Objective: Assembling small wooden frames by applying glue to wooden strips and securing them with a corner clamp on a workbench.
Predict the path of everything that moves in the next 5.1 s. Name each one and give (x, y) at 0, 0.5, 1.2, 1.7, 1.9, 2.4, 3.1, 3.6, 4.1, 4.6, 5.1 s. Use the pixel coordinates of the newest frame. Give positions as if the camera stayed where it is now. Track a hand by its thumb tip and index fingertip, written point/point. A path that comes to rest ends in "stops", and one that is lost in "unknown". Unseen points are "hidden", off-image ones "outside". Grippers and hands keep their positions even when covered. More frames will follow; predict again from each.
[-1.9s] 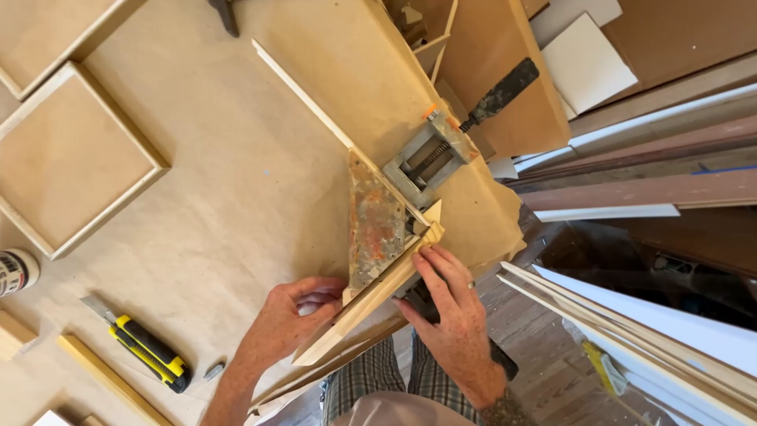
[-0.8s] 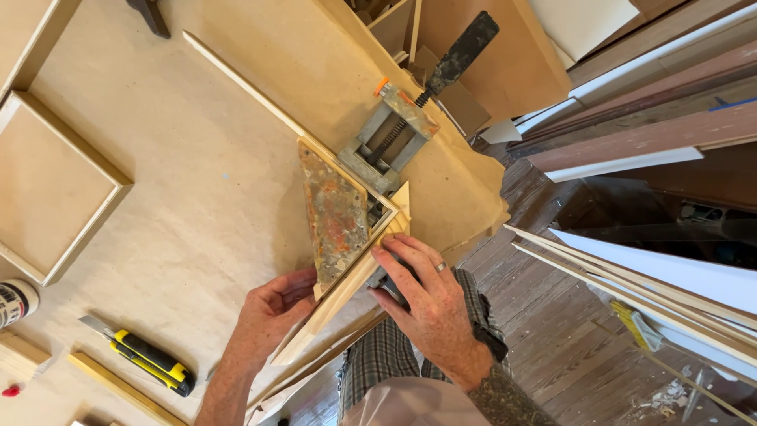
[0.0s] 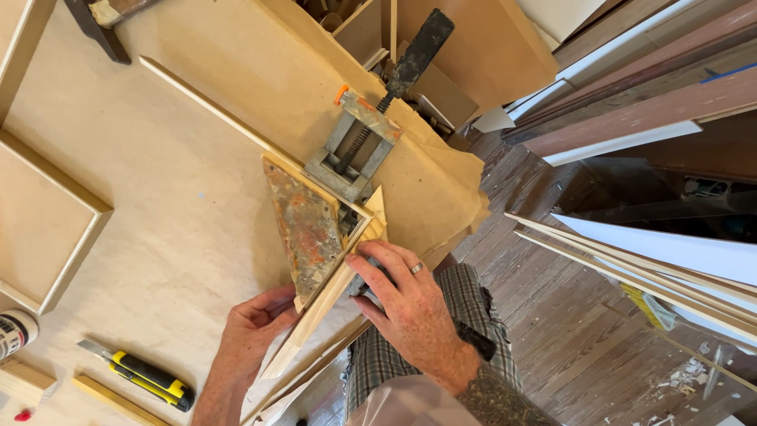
short thin mitered frame strip: (317, 292) (315, 295) (289, 335) (309, 309) (311, 309) (313, 306) (307, 314) (312, 312) (310, 311) (315, 302) (321, 293)
thick pine spacer strip: (325, 298) (325, 299) (307, 324) (321, 304) (323, 304) (327, 299) (326, 298) (331, 296) (329, 299) stops
black clamp screw handle: (475, 341) (475, 341) (475, 341) (475, 341) (475, 341) (475, 341) (464, 334) (461, 335) (448, 332) (452, 323) (471, 336)
left hand: (300, 315)/(299, 289) (299, 316)/(298, 288) (349, 263)/(361, 215) (348, 264)/(359, 223) (350, 264)/(363, 223) (346, 268)/(363, 221) (348, 269)/(358, 219) (348, 271)/(362, 219) (352, 272)/(364, 222) (359, 261)/(363, 217) (349, 278)/(402, 227)
right hand: (352, 292)/(349, 258) (355, 298)/(352, 259) (354, 297)/(352, 254) (353, 303)/(354, 257) (354, 304)/(355, 256) (354, 300)/(359, 254) (451, 351)/(458, 320) (468, 325)/(461, 340) (425, 338)/(441, 343) (441, 348)/(468, 348) (446, 257)/(446, 257)

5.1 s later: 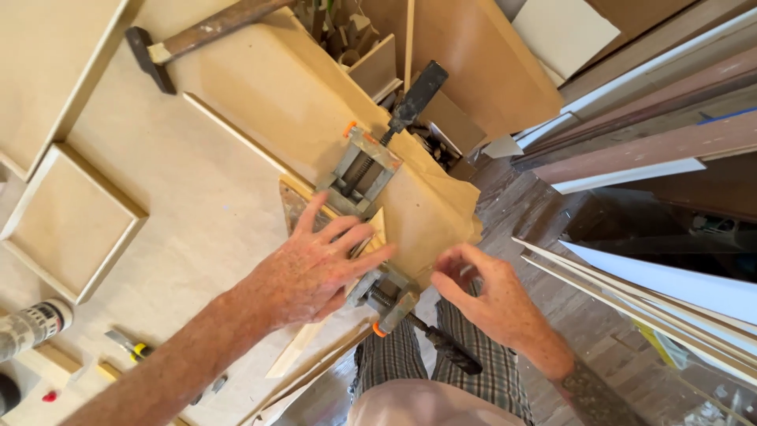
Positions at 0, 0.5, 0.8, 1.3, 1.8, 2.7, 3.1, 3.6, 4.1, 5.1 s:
small gray strip of brad nails: (219, 383) (219, 383) (219, 383) (219, 383) (219, 383) (219, 383) (219, 383) (219, 383) (219, 383) outside
left hand: (346, 292)/(394, 250) (347, 374)/(321, 353) (354, 377)/(322, 342) (348, 378)/(311, 332) (295, 398)/(336, 313) outside outside outside (223, 410)/(229, 394) outside
right hand: (434, 279)/(435, 279) (390, 229)/(396, 204) (381, 275)/(383, 211) (373, 242)/(364, 198) (476, 375)/(446, 296) outside outside outside outside outside

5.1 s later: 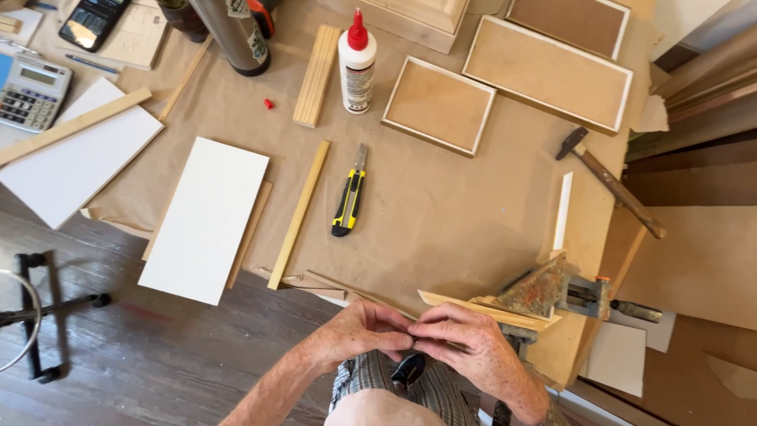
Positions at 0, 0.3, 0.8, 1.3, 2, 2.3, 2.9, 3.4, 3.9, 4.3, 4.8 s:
wooden-handled hammer: (606, 178) (606, 178) (606, 178) (606, 178) (606, 178) (606, 178) (606, 178) (601, 162) (655, 330) (600, 363) (588, 360)
small gray strip of brad nails: (413, 340) (417, 346) (417, 347) (398, 299) (380, 254) stops
left hand: (410, 344)/(419, 333) (413, 350)/(420, 340) (414, 354)/(420, 346) (395, 302)/(400, 296) (518, 320)/(518, 311) (551, 316)/(548, 316) (548, 313)/(547, 317) (546, 310)/(546, 317) stops
right hand: (415, 346)/(408, 330) (416, 354)/(411, 340) (419, 359)/(413, 345) (472, 336)/(473, 328) (587, 331)/(581, 322) (557, 311)/(554, 307) (618, 254)/(615, 244) (621, 194)/(628, 172) (680, 389)/(666, 364) (635, 423)/(627, 384) (623, 415)/(611, 377)

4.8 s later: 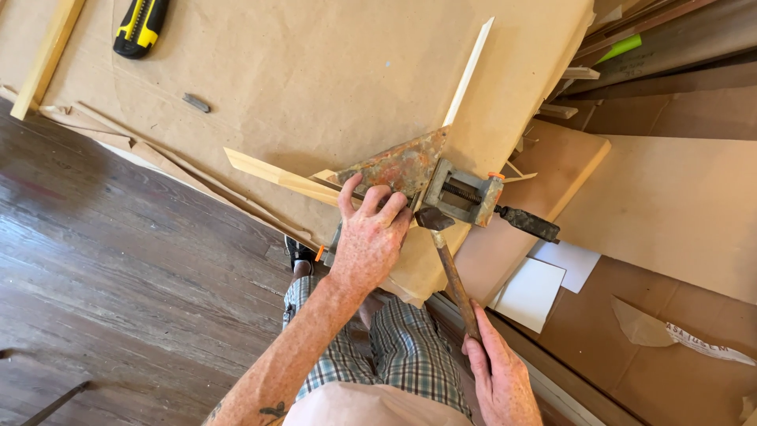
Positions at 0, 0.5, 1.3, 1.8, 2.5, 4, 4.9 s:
wooden-handled hammer: (454, 279) (467, 282) (475, 284) (521, 306) (462, 299) (495, 299) (513, 302)
left hand: (401, 212)/(401, 216) (396, 214)/(401, 217) (392, 217)/(400, 216) (391, 232)/(405, 159) (391, 225)/(406, 148) (388, 224)/(404, 149) (392, 225)/(412, 164)
right hand: (472, 344)/(476, 302) (479, 347)/(483, 306) (491, 352)/(491, 312) (492, 393)/(492, 362) (442, 383)/(443, 360) (453, 357)/(456, 340) (494, 374)/(485, 365)

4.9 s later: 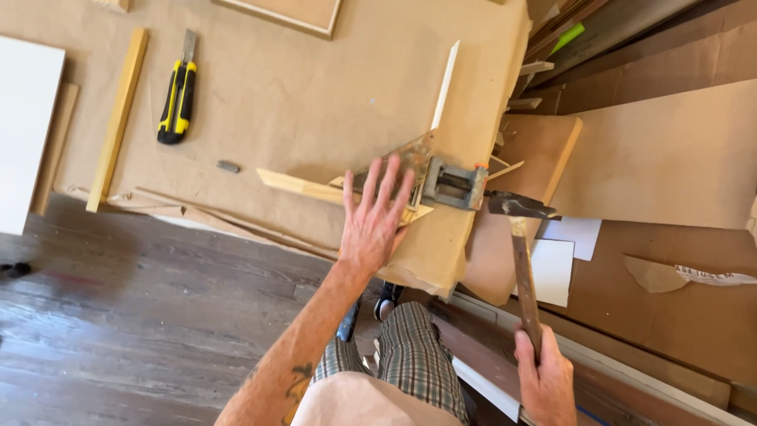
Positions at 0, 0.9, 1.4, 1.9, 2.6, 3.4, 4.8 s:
wooden-handled hammer: (523, 270) (573, 98) (479, 21) (478, 31) stops
black clamp screw handle: (348, 321) (348, 321) (348, 321) (353, 300) (362, 323) (351, 340) (361, 331)
black clamp screw handle: (511, 201) (511, 201) (511, 201) (499, 200) (503, 212) (519, 215) (519, 215)
left hand: (405, 230)/(410, 175) (413, 228)/(417, 161) (377, 295)/(331, 279) (372, 289)/(358, 313) (376, 311)/(355, 336) (345, 326)/(374, 338) (385, 223)/(363, 176)
right hand: (523, 335)/(514, 331) (586, 156)/(592, 138) (515, 52)/(515, 27) (491, 223)/(507, 221) (494, 212)/(506, 208) (517, 225)/(525, 206) (531, 222)/(530, 200)

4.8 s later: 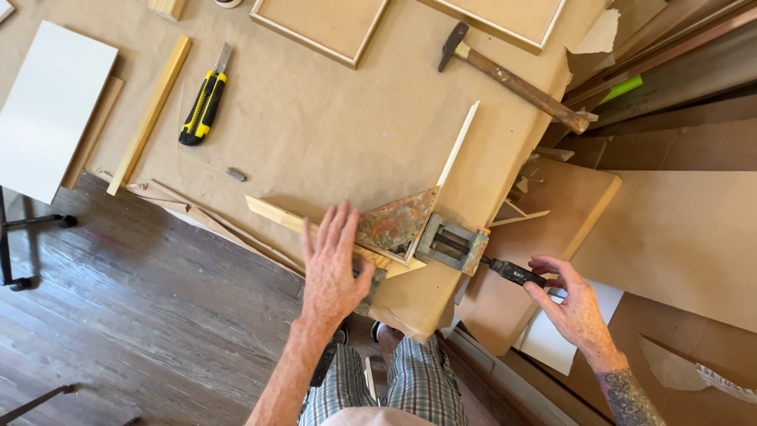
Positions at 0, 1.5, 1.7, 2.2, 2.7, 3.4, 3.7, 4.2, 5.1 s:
paint-stained triangular block: (395, 222) (395, 222) (406, 217) (368, 169) stops
long thin mitered frame strip: (442, 181) (442, 181) (442, 181) (442, 181) (438, 182) (450, 156) (466, 229) (291, 366) outside
short thin mitered frame strip: (362, 245) (362, 245) (362, 245) (362, 245) (337, 225) (405, 189) (376, 334) hidden hidden
left hand: (371, 258)/(357, 209) (376, 298)/(350, 260) (404, 252)/(393, 198) (369, 201)/(358, 148) (391, 267)/(387, 264) (395, 196)/(404, 175) (370, 277)/(402, 202) outside outside
right hand: (528, 285)/(533, 261) (522, 289)/(530, 261) (535, 288)/(534, 273) (553, 277)/(534, 275) (527, 291)/(529, 273) (544, 273)/(566, 232) (447, 315)/(479, 159) outside/(65, 320) unknown

